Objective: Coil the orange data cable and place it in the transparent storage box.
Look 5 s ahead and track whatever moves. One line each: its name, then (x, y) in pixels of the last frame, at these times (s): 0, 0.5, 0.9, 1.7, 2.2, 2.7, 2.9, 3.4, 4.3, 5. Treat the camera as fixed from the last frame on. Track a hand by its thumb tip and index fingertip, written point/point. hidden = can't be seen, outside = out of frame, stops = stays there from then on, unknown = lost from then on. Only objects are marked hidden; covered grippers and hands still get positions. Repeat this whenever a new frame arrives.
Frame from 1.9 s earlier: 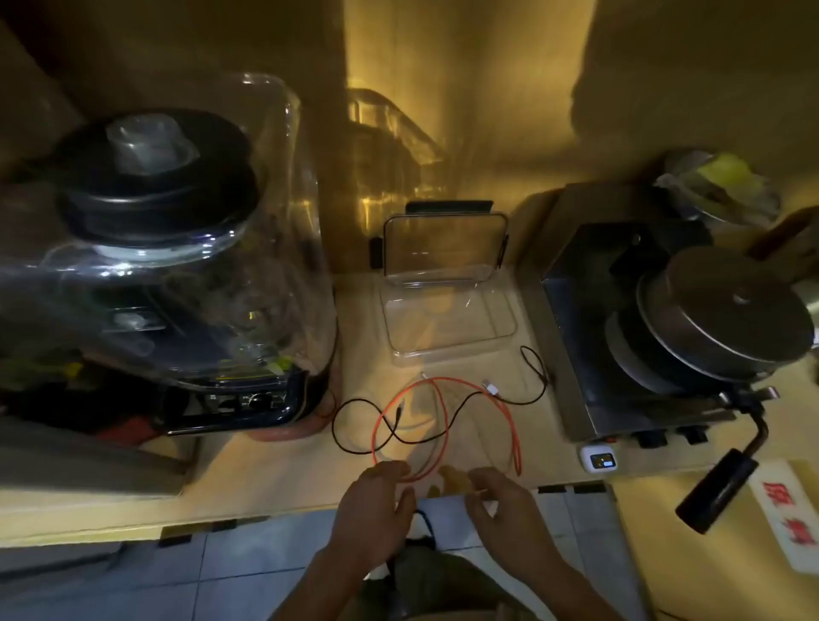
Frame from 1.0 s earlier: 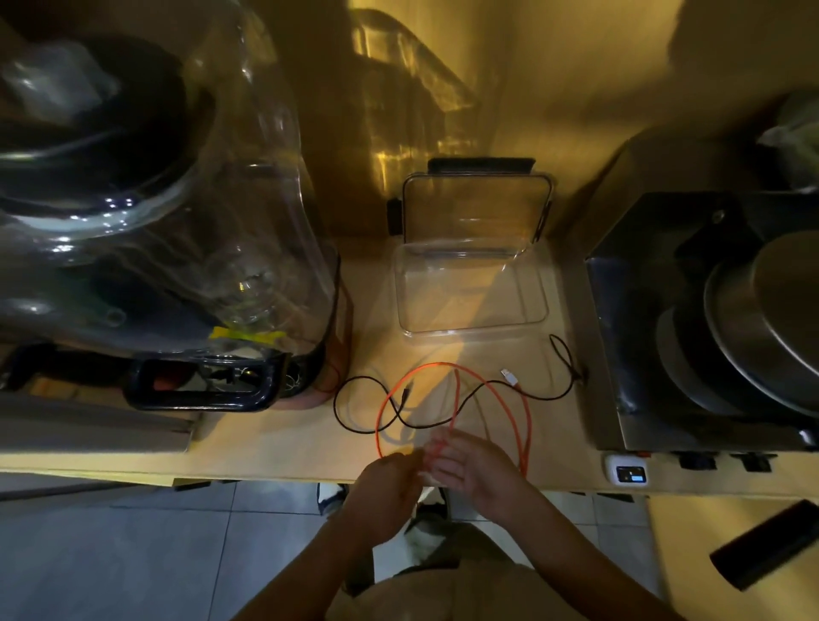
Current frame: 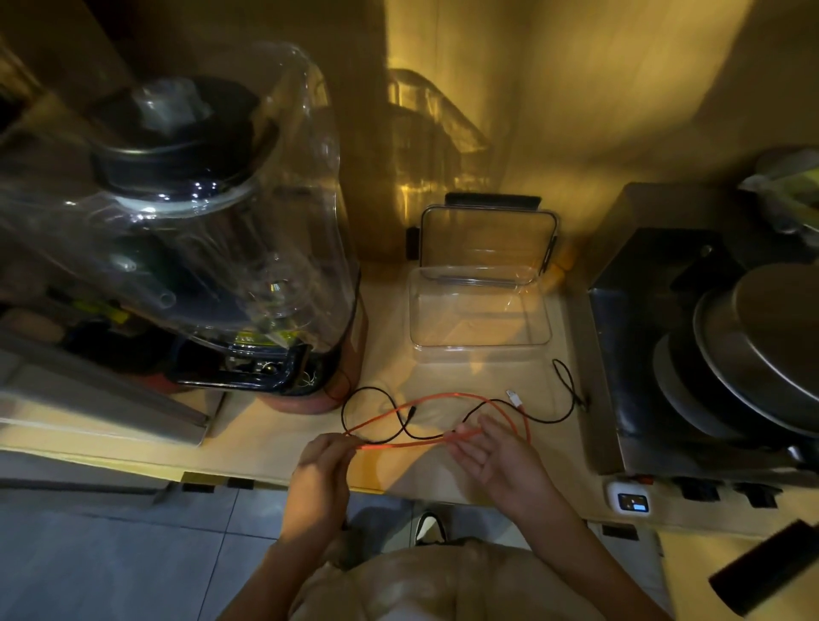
orange data cable: (442, 420) (434, 418) (437, 406) (442, 364) (465, 355) (459, 373) (445, 379) (444, 381) (477, 397) (481, 389)
left hand: (349, 451)/(360, 447) (356, 425)/(368, 434) (405, 410)/(429, 416) (399, 393)/(424, 384) (396, 392)/(420, 374) (363, 366)/(402, 392) (392, 349)/(422, 357) (438, 379)/(448, 381) (423, 411)/(410, 426) (376, 385)/(354, 416)
right hand: (474, 416)/(468, 425) (476, 431)/(458, 431) (447, 452)/(442, 462) (516, 414)/(508, 407) (555, 409)/(543, 399) (552, 399)/(544, 397) (541, 405)/(532, 404) (532, 404)/(527, 420) (630, 363)/(621, 371) (619, 381)/(621, 367)

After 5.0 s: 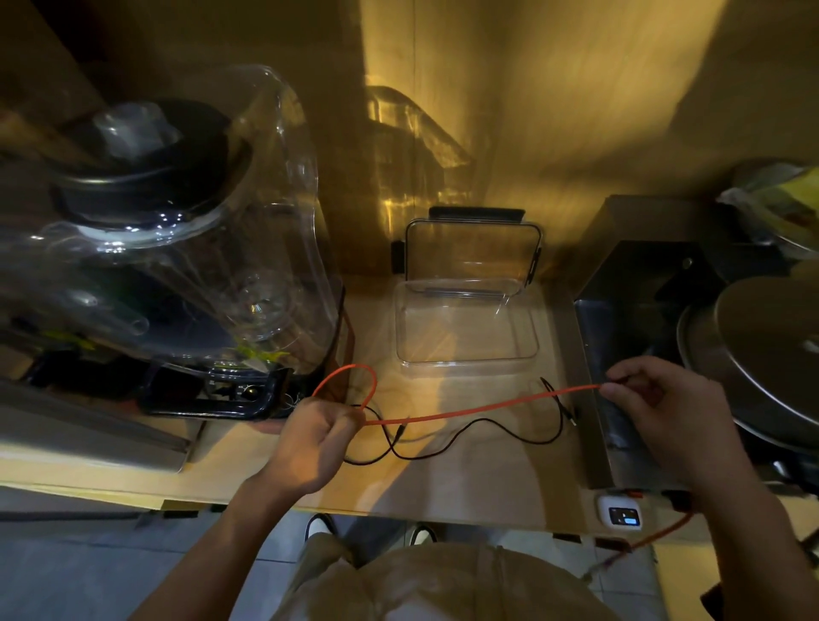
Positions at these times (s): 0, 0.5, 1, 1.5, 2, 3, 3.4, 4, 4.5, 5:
orange data cable: (467, 411) (438, 357) (430, 332) (441, 327) (448, 332) (426, 361) (407, 362) (399, 399) (421, 395) (423, 396)
left hand: (359, 409)/(337, 443) (335, 377)/(312, 416) (334, 360)/(317, 390) (338, 361)/(321, 389) (376, 360)/(361, 389) (360, 356)/(347, 388) (342, 342)/(342, 370) (383, 342)/(410, 368) (440, 399)/(430, 430) (430, 388)/(382, 431)
right hand: (605, 399)/(607, 385) (578, 397)/(570, 406) (601, 368)/(578, 397) (669, 343)/(638, 378) (631, 414)/(620, 423) (533, 458)/(529, 464) (507, 452)/(503, 457) (478, 466)/(467, 471) (485, 435)/(464, 432) (510, 415)/(506, 406)

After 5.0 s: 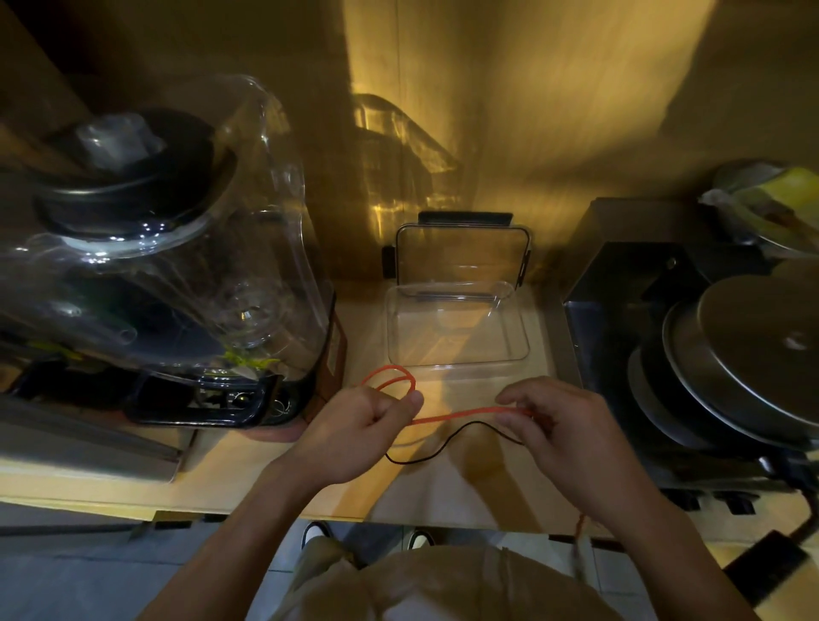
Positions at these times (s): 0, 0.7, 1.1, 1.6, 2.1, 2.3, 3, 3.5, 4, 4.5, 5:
orange data cable: (412, 399) (405, 380) (411, 377) (377, 352) (380, 390) (385, 397) (449, 420) (439, 433) (432, 409) (443, 363) (439, 316)
left hand: (419, 392)/(372, 436) (360, 359)/(335, 405) (363, 356)/(349, 400) (315, 330)/(315, 354) (343, 318)/(371, 335) (371, 331)/(396, 355) (445, 398)/(435, 451) (419, 381)/(389, 429) (406, 367)/(420, 389) (417, 357)/(434, 353) (410, 309)/(415, 308)
right hand: (498, 417)/(494, 408) (537, 373)/(530, 371) (527, 378)/(522, 376) (542, 403)/(538, 398) (477, 493)/(470, 488) (466, 493)/(458, 489) (491, 390)/(498, 390) (471, 393)/(457, 398) (462, 381)/(448, 394) (466, 334)/(457, 346) (464, 305)/(455, 301)

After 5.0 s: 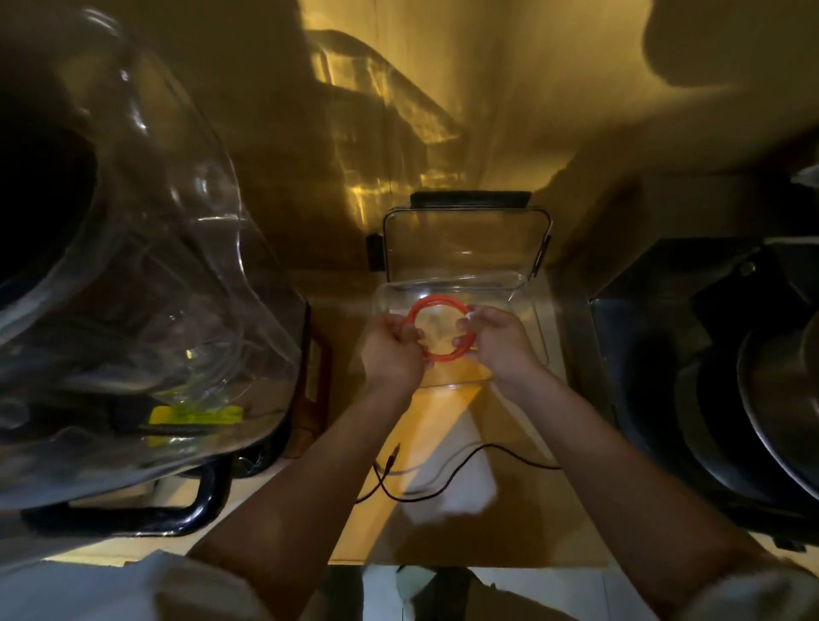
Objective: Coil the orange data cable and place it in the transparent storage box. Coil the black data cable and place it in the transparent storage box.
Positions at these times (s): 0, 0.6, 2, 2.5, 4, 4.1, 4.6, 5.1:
orange data cable: (440, 328) (433, 327) (424, 335) stops
black data cable: (454, 474) (454, 474) (454, 474) (436, 489) (453, 480) (453, 475) (463, 509) (475, 454)
left hand: (404, 323)/(411, 324) (409, 319)/(419, 322) (393, 377)/(403, 388) (356, 499)/(368, 482) (376, 519)/(377, 543) (363, 505)/(369, 540) (327, 476)/(348, 496) (392, 472)/(420, 486)
right hand: (471, 314)/(459, 309) (451, 320)/(445, 313) (465, 351)/(455, 335) (438, 504)/(426, 485) (480, 493)/(468, 491) (488, 491)/(479, 492) (560, 473)/(537, 490) (558, 495)/(547, 512)

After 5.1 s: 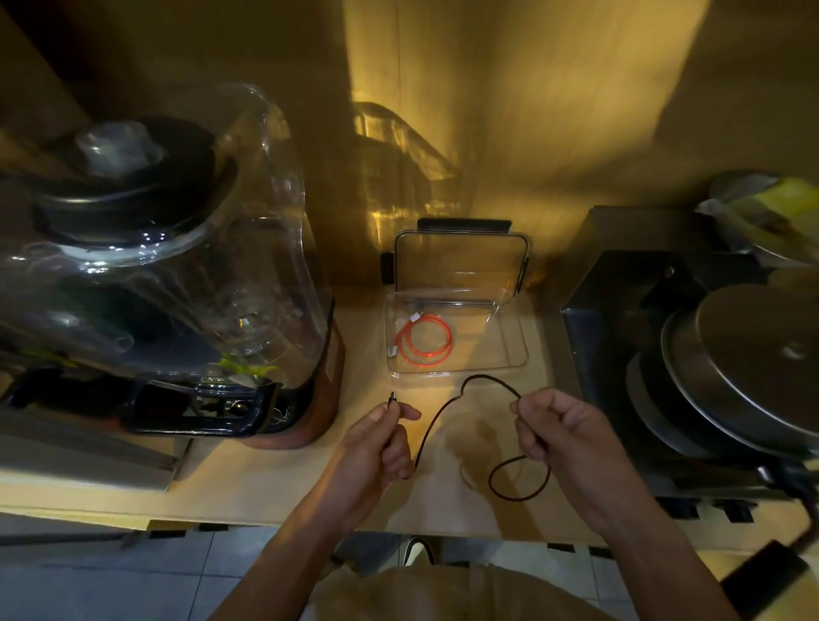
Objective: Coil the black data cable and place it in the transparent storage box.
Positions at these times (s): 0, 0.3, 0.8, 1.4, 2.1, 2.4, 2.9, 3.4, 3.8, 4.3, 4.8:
black data cable: (461, 394) (454, 407) (418, 482) (413, 411) (418, 459) (462, 461) (455, 420) (423, 400) (411, 409) (401, 413) (396, 433)
left hand: (396, 404)/(418, 419) (420, 407)/(441, 425) (413, 372)/(420, 396) (365, 339)/(360, 377) (394, 387)/(371, 434) (429, 472)/(406, 509) (435, 408)/(454, 454) (453, 400)/(463, 429) (378, 362)/(393, 388) (359, 359)/(406, 347) (373, 372)/(421, 365)
right hand: (518, 404)/(510, 416) (476, 436)/(484, 454) (441, 513)/(457, 519) (460, 484)/(477, 494) (508, 439)/(524, 470) (501, 447)/(517, 472) (481, 434)/(485, 447) (426, 460)/(449, 476) (448, 472)/(451, 491) (468, 467)/(484, 489) (510, 442)/(540, 473)

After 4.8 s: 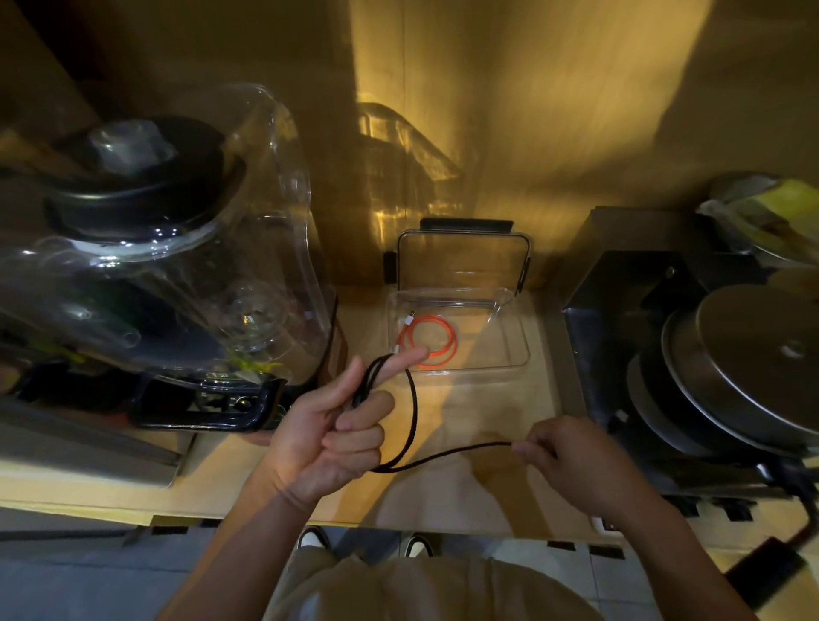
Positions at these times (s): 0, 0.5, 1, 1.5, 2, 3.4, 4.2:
black data cable: (399, 429) (450, 401) (429, 398) (410, 401) (409, 397) (439, 414) (387, 412)
left hand: (377, 368)/(424, 362) (447, 420)/(477, 424) (427, 363)/(456, 349) (380, 349)/(427, 347) (372, 346)/(415, 347) (423, 365)/(428, 392) (358, 382)/(401, 386)
right hand: (512, 439)/(541, 469) (515, 402)/(496, 408) (448, 440)/(437, 448) (440, 469)/(413, 465) (442, 477)/(438, 485) (454, 396)/(440, 410) (433, 382)/(403, 396)

